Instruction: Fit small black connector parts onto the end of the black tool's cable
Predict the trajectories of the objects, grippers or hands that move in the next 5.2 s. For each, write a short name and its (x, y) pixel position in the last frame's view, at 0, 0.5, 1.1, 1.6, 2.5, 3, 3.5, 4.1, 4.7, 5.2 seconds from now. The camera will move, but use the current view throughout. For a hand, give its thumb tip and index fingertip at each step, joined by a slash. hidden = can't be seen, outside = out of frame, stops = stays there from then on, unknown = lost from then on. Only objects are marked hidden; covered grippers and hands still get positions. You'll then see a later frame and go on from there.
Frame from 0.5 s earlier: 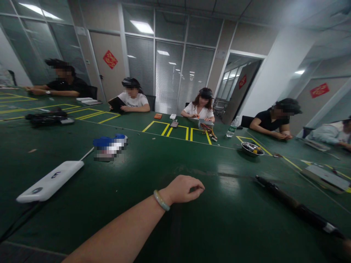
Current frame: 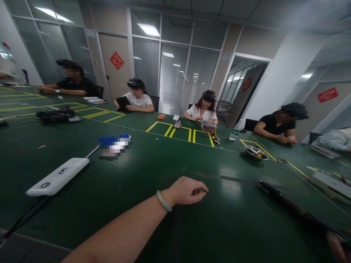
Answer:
black electric screwdriver with cable: (299, 212) (240, 194) (186, 178) (180, 175) (178, 177) (179, 177) (175, 179) (177, 178) stops
left hand: (204, 195)/(207, 192) (205, 194)/(208, 191) (197, 178)/(201, 175) (195, 174)/(199, 169) (192, 187)/(194, 175) (193, 187)/(194, 176) (192, 189)/(194, 176) (198, 190)/(200, 187) (201, 188)/(199, 184) (201, 187)/(200, 183)

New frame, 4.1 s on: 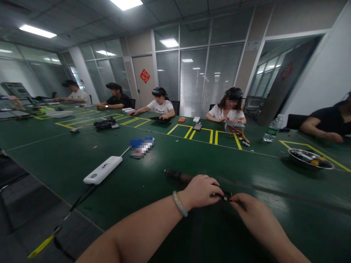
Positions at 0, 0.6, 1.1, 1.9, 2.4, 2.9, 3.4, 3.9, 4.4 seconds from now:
right hand: (234, 202)/(230, 202) (236, 196)/(233, 197) (236, 190)/(234, 190) (235, 197)/(233, 196) (236, 198)/(233, 198) (235, 198)/(233, 198) (234, 200)/(232, 199) stops

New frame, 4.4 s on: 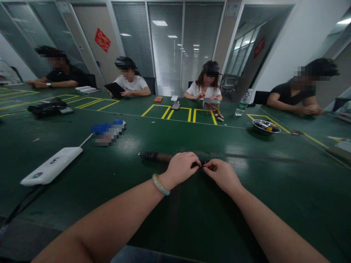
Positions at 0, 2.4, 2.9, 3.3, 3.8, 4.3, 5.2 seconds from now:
black electric screwdriver with cable: (169, 159) (281, 169) (281, 169) (231, 165) (194, 162) (169, 162) (170, 162)
left hand: (198, 167)/(200, 164) (202, 176)/(209, 173) (201, 175)/(208, 173) (202, 175)/(208, 174) (201, 166)/(207, 163) (195, 156)/(196, 151) (198, 172)/(198, 160)

